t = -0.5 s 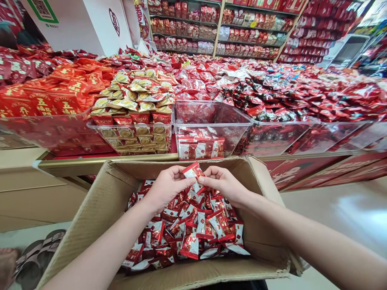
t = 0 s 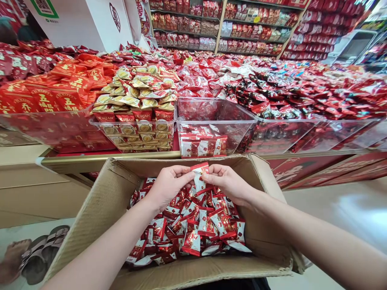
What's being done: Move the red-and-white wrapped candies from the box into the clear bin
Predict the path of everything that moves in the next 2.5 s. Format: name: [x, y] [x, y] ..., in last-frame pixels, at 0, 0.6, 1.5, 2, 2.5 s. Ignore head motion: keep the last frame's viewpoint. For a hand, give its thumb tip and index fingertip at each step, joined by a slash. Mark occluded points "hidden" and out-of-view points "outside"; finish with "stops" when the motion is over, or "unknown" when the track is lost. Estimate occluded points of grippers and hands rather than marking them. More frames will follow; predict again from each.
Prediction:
left hand: [197, 174]/[197, 173] [207, 191]/[207, 186] [223, 132]/[218, 130] [220, 137]/[216, 135] [220, 135]/[215, 136]
right hand: [204, 176]/[204, 176] [205, 172]/[205, 176] [241, 114]/[233, 115] unknown

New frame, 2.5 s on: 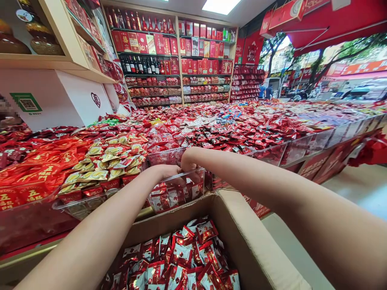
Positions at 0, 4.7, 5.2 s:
bunch of red-and-white wrapped candies: hidden [166, 246] [147, 218]
left hand: [188, 186]/[185, 187] [161, 252]/[168, 237] [140, 222]/[145, 221]
right hand: [179, 183]/[183, 179] [170, 253]/[165, 241] [150, 203]/[154, 215]

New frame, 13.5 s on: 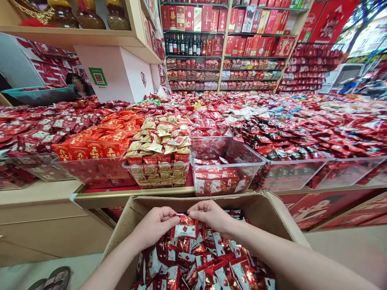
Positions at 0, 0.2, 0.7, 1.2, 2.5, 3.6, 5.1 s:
left hand: [182, 218]/[179, 225] [180, 215]/[180, 222] [184, 233]/[185, 215] [182, 224]/[182, 212] [164, 258]/[174, 246] [186, 225]/[187, 217] unknown
right hand: [188, 214]/[188, 217] [188, 213]/[188, 216] [183, 228]/[184, 227] [186, 239]/[183, 230] [205, 256]/[196, 238] [188, 234]/[187, 218] unknown

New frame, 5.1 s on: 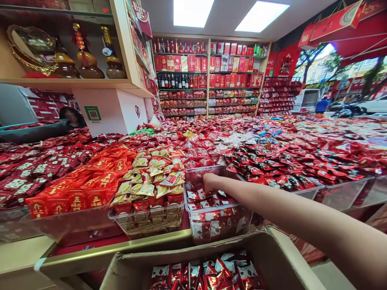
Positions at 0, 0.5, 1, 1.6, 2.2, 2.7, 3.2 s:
bunch of red-and-white wrapped candies: hidden hidden outside [198, 263] [199, 275] [197, 280] [198, 280]

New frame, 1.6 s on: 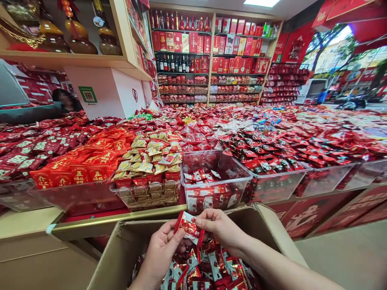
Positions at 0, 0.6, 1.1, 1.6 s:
bunch of red-and-white wrapped candies: [190, 227] [190, 236] [188, 239] [190, 240]
left hand: [187, 229]/[186, 221] [187, 237]/[180, 220] [187, 241]/[183, 225] [186, 241]/[184, 228]
right hand: [197, 221]/[199, 225] [198, 225]/[197, 217] [192, 234]/[196, 220] [191, 243]/[194, 225]

